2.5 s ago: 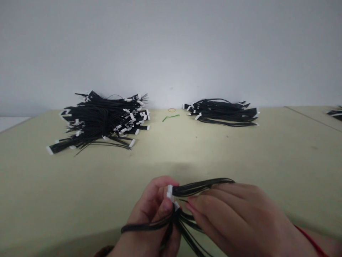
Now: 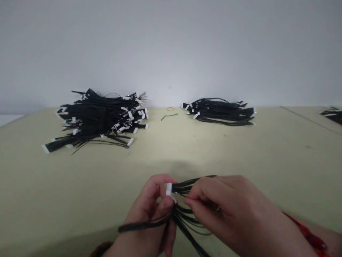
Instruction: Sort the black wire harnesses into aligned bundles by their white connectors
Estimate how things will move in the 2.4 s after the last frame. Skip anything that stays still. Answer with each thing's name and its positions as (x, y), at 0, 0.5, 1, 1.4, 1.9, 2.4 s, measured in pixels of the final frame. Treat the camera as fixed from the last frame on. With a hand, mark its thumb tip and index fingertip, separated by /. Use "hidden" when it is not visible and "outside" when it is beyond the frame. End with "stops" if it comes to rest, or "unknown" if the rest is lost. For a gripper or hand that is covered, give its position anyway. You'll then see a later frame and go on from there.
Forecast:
black wire harness with white connectors: (181, 211) (184, 220) (175, 196) (172, 196) (174, 197) (173, 199)
left hand: (176, 190)/(178, 188) (179, 204)/(178, 202) (169, 182)/(168, 175) (168, 181)/(165, 174) (171, 187)/(164, 175) (172, 184)/(167, 175)
right hand: (193, 199)/(198, 210) (192, 207)/(199, 221) (226, 234)/(231, 256) (180, 208)/(181, 230) (184, 211)/(182, 219) (179, 212)/(173, 227)

